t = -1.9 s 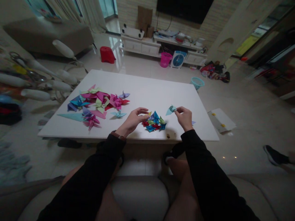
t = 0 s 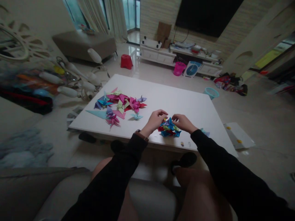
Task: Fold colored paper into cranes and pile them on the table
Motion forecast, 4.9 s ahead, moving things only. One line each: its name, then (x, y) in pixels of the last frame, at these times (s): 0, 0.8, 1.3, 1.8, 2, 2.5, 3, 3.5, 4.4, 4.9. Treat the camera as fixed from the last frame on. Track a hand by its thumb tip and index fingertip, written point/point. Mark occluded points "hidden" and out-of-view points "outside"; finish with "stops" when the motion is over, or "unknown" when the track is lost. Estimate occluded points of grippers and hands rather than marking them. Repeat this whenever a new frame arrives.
magenta paper crane: (135, 104) (137, 105) (166, 107) (164, 114) (165, 115) (167, 116) (167, 116) (168, 117) (164, 117) (163, 121)
left hand: (166, 117)/(168, 115) (155, 108)/(156, 107) (153, 111)/(152, 107) (165, 117)/(165, 115) (167, 117)/(166, 116) (173, 119)/(170, 118) (172, 119)/(170, 117) (173, 119)/(171, 120) stops
right hand: (173, 122)/(172, 121) (132, 112)/(138, 115) (167, 113)/(168, 114) (170, 118)/(171, 121) (173, 116)/(171, 122) (171, 118)/(171, 122) (170, 119)/(174, 123) (170, 119)/(175, 123) (180, 123)/(178, 112) (174, 126)/(168, 116)

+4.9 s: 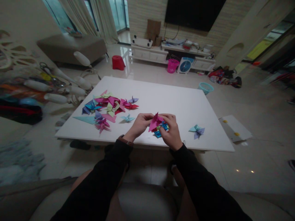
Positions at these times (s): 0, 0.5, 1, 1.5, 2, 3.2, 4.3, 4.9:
magenta paper crane: (155, 122) (157, 119) (159, 120) (160, 123) (159, 123) (164, 122) (202, 126) (202, 126)
right hand: (162, 126)/(154, 116) (165, 126)/(162, 115) (162, 120)/(165, 113) (161, 121)/(165, 114) (163, 118)/(163, 118) (168, 118)/(167, 119) (205, 123)/(207, 123) (188, 112)/(189, 113)

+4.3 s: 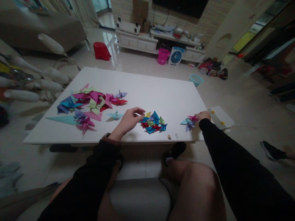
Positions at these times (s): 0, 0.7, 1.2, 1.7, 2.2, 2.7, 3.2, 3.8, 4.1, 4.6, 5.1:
light teal paper crane: (115, 115) (115, 115) (113, 116) (128, 115) (148, 114) (151, 112) (151, 112) (150, 112) (150, 113) (152, 114) (153, 116)
left hand: (145, 117)/(145, 114) (144, 116)/(146, 114) (137, 113)/(141, 111) (122, 104)/(123, 99) (144, 113)/(144, 114) (149, 117)/(147, 114) (150, 116)/(147, 114) (149, 117)/(147, 114) (149, 117)/(147, 114) (150, 118)/(149, 116) (152, 120)/(150, 117)
right hand: (196, 115)/(198, 116) (180, 105)/(180, 106) (121, 113)/(122, 115) (123, 113)/(126, 116) (149, 118)/(151, 121) (160, 113)/(165, 110) (156, 116)/(156, 112) (156, 116)/(155, 117) (156, 116)/(160, 110) (157, 116)/(157, 113) (155, 116)/(155, 117)

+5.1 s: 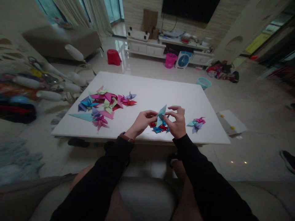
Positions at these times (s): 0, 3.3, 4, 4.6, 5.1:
light teal paper crane: (161, 115) (201, 124) stops
red paper crane: (130, 103) (140, 103) (161, 117) stops
left hand: (161, 118)/(159, 116) (138, 101)/(138, 104) (157, 114)/(157, 110) (162, 118)/(160, 114) (161, 118)/(159, 115)
right hand: (163, 115)/(163, 116) (133, 109)/(134, 111) (164, 115)/(171, 114) (163, 115)/(167, 115) (165, 115)/(166, 114)

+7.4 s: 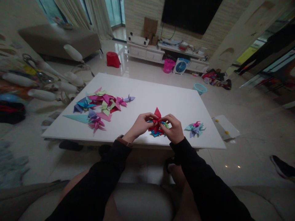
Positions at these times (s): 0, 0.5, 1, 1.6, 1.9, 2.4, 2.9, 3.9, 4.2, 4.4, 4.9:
red paper crane: (157, 120) (161, 121) (188, 132) (190, 132) stops
pink paper crane: (97, 123) (97, 123) (97, 123) (97, 123) (97, 123) (107, 120) (116, 116) (152, 119) (152, 120) (152, 121) (151, 123)
left hand: (158, 124)/(158, 120) (158, 123)/(157, 113) (155, 118)/(154, 113) (154, 118)/(154, 114) (144, 116)/(145, 113) unknown
right hand: (161, 123)/(159, 123) (164, 122)/(163, 123) (191, 132)/(190, 132) (193, 129)/(192, 126) (176, 125)/(175, 122) (167, 127)/(167, 126) (167, 126)/(167, 126) (155, 123)/(154, 123) (156, 123)/(154, 124) (155, 124)/(154, 125) (153, 125)/(153, 126)

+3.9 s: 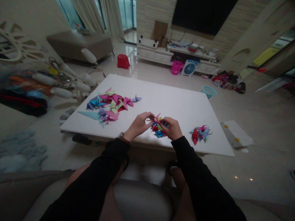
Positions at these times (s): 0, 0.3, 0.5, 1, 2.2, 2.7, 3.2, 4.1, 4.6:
pink paper crane: (156, 120) (156, 121) (157, 121) (155, 123) (154, 124) (153, 125) (153, 126) (154, 122) (153, 122)
left hand: (153, 122)/(155, 120) (154, 125)/(156, 123) (155, 125)/(156, 124) (154, 125)/(154, 125) (153, 123)/(153, 124) (153, 127)/(154, 127) (153, 126)/(153, 126) (154, 123)/(156, 120) (154, 124)/(157, 123)

